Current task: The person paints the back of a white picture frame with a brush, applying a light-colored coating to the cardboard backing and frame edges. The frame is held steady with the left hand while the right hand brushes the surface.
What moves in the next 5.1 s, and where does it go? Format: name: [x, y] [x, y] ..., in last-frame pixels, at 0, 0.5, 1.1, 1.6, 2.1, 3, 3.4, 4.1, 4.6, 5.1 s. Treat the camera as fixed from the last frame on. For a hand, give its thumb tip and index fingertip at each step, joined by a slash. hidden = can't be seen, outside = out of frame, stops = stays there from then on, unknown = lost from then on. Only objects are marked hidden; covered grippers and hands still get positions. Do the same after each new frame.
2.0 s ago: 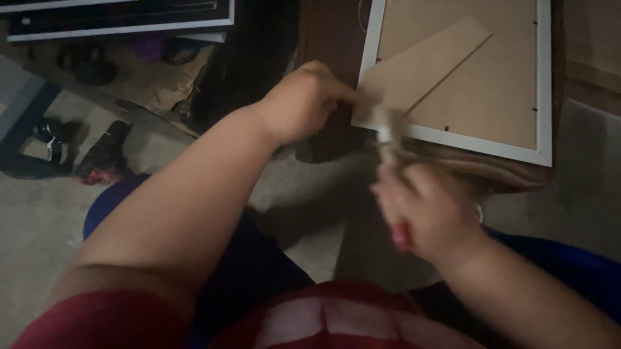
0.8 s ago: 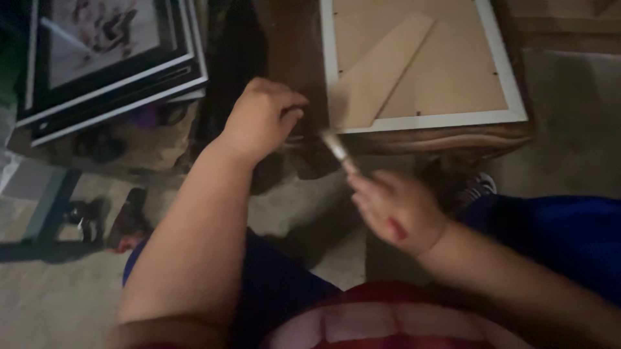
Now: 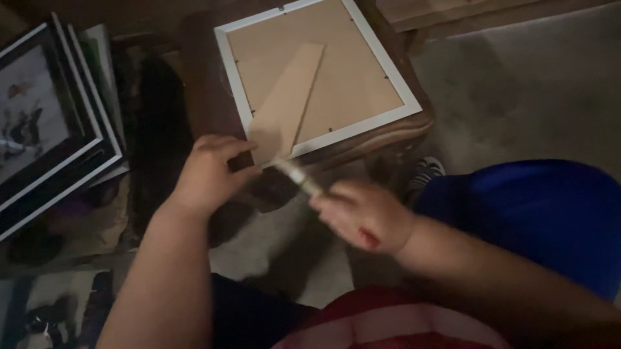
wooden paintbrush with red-tipped handle: [321, 196] [434, 150] [263, 224] [338, 184] [320, 202] [356, 160] [281, 172] [279, 109] [276, 73] [301, 101]
left hand: [257, 173]/[253, 145] [258, 174]/[255, 145] [242, 159]/[244, 147] [246, 158]/[241, 143] [260, 180]/[255, 142] [249, 167]/[247, 145] [229, 164]/[231, 151] [216, 168]/[226, 162] [217, 169]/[226, 159] [216, 165]/[227, 157]
right hand: [336, 218]/[323, 202] [429, 149]/[429, 147] [251, 246]/[254, 229] [357, 180]/[333, 189] [326, 215]/[334, 214] [344, 164]/[345, 160] [280, 179]/[275, 168] [250, 104]/[267, 111] [269, 71]/[278, 84] [274, 89]/[284, 101]

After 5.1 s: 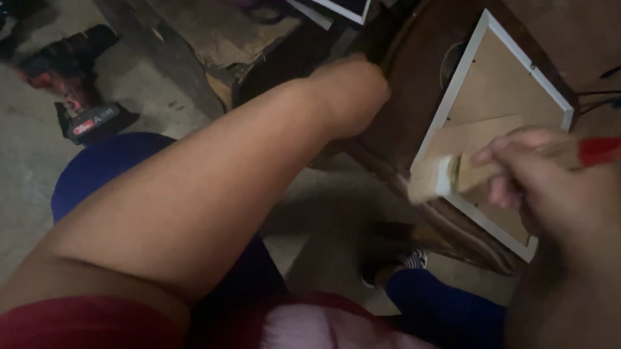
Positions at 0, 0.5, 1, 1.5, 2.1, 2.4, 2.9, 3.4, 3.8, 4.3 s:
white picture frame with cardboard back: [498, 128] [498, 128] [498, 128] [498, 128] [498, 128] [521, 120] [521, 111] [494, 106] [478, 124] [456, 110]
wooden paintbrush with red-tipped handle: [500, 167] [475, 148] [513, 196] [608, 208] [579, 208] [576, 212] [578, 220] [578, 223] [599, 242] [593, 236]
left hand: [355, 105]/[364, 107] [359, 106]/[367, 106] [361, 105]/[370, 105] [397, 137]/[392, 132] [405, 152]/[424, 105] [444, 140]/[438, 88] [456, 102]/[429, 79] [431, 88]/[426, 62] [422, 79]/[422, 68] [392, 70]/[395, 50]
right hand: [498, 133]/[483, 145] [464, 148]/[460, 150] [503, 183]/[501, 181] [606, 211]/[599, 197] [552, 211]/[564, 205] [552, 212]/[563, 207] [555, 218]/[564, 212] [562, 221]/[564, 211] [590, 242]/[591, 233] [595, 239]/[588, 227]

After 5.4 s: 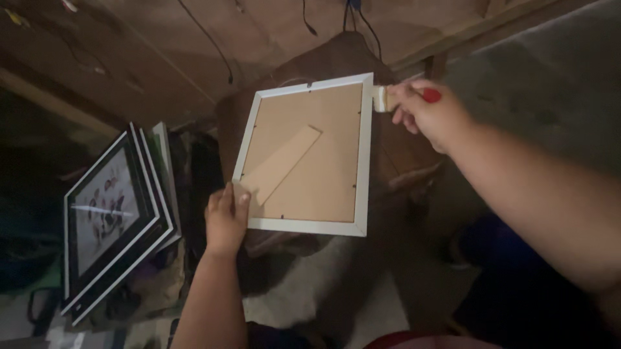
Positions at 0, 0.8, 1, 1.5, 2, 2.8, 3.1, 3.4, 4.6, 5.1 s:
wooden paintbrush with red-tipped handle: [402, 97] [416, 147] [436, 69] [413, 66] [408, 86] [396, 220] [433, 72] [416, 61] [403, 187] [416, 76]
left hand: [246, 196]/[230, 183] [236, 193]/[225, 183] [234, 191]/[226, 181] [245, 196]/[230, 182] stops
right hand: [399, 87]/[388, 94] [416, 153]/[407, 152] [441, 56]/[429, 58] [419, 58]/[409, 60] [414, 78]/[402, 81] [375, 217]/[376, 223] [436, 64]/[423, 67] [421, 55]/[413, 55] [391, 178]/[390, 194] [409, 80]/[408, 72]

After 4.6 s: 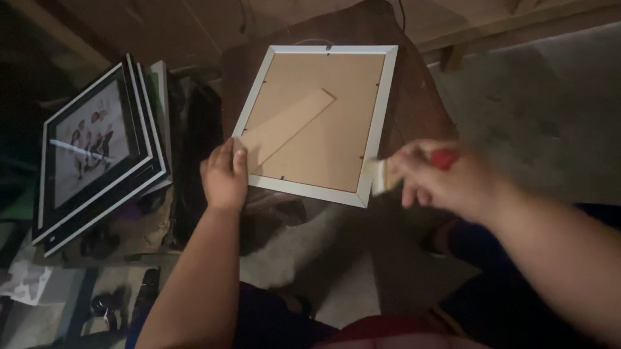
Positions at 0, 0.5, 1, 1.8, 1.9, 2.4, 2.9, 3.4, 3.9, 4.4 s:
wooden paintbrush with red-tipped handle: [408, 170] [440, 57] [402, 92] [459, 50] [455, 51] [438, 48] [440, 69] [421, 146] [447, 122] [449, 45]
right hand: [398, 159]/[392, 176] [434, 59]/[433, 52] [395, 116]/[389, 98] [483, 30]/[463, 42] [486, 32]/[460, 42] [461, 33]/[440, 39] [460, 50]/[440, 64] [420, 135]/[409, 149] [463, 93]/[446, 124] [463, 36]/[451, 37]

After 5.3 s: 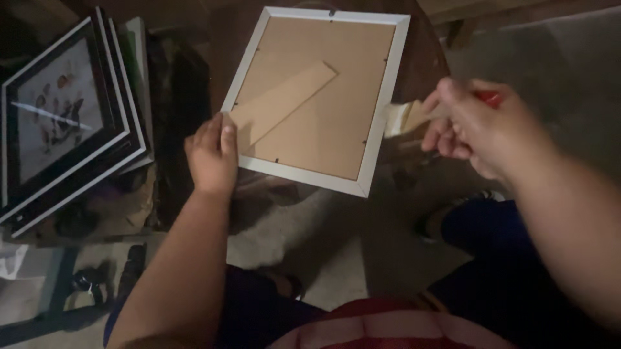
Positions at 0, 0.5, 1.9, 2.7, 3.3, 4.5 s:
white picture frame with cardboard back: [314, 93] [314, 91] [315, 92] [322, 92] [325, 89] [327, 96]
wooden paintbrush with red-tipped handle: [436, 111] [436, 137] [437, 102] [470, 10] [399, 147] [364, 132]
left hand: [228, 129]/[220, 115] [228, 129]/[219, 114] [229, 129]/[223, 115] [237, 126]/[227, 110] [240, 128]/[231, 114] [245, 132]/[235, 119]
right hand: [447, 84]/[429, 112] [443, 105]/[437, 145] [440, 80]/[424, 103] [457, 30]/[467, 4] [400, 180]/[391, 157] [367, 162]/[356, 149]

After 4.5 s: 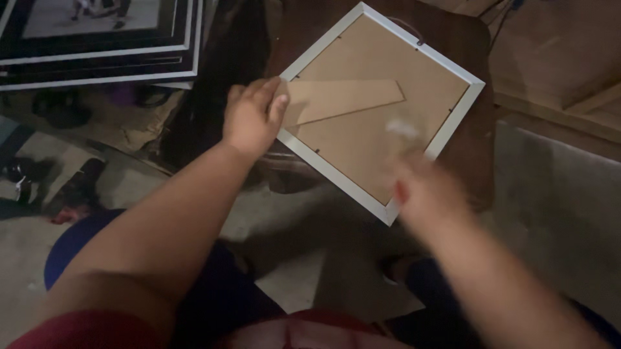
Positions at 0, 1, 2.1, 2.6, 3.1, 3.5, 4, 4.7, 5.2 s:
white picture frame with cardboard back: [377, 105] [376, 106] [377, 107] [375, 106] [380, 99] [384, 97] [381, 90] [391, 98] [389, 113]
wooden paintbrush with red-tipped handle: [403, 155] [438, 138] [342, 154] [373, 143] [576, 66] [550, 87] [552, 89] [589, 88] [598, 94]
left hand: [283, 98]/[278, 80] [282, 99]/[277, 79] [280, 95]/[277, 78] [280, 97]/[276, 79] [356, 195]/[347, 209] [352, 177]/[357, 168] [352, 165]/[346, 136] [301, 139]/[323, 112] [291, 128]/[315, 110]
right hand: [392, 182]/[387, 166] [417, 155]/[417, 137] [354, 179]/[336, 163] [386, 169]/[373, 155] [579, 68]/[572, 63] [548, 89]/[541, 83] [550, 88]/[544, 84] [584, 88]/[579, 84] [595, 90]/[592, 87]

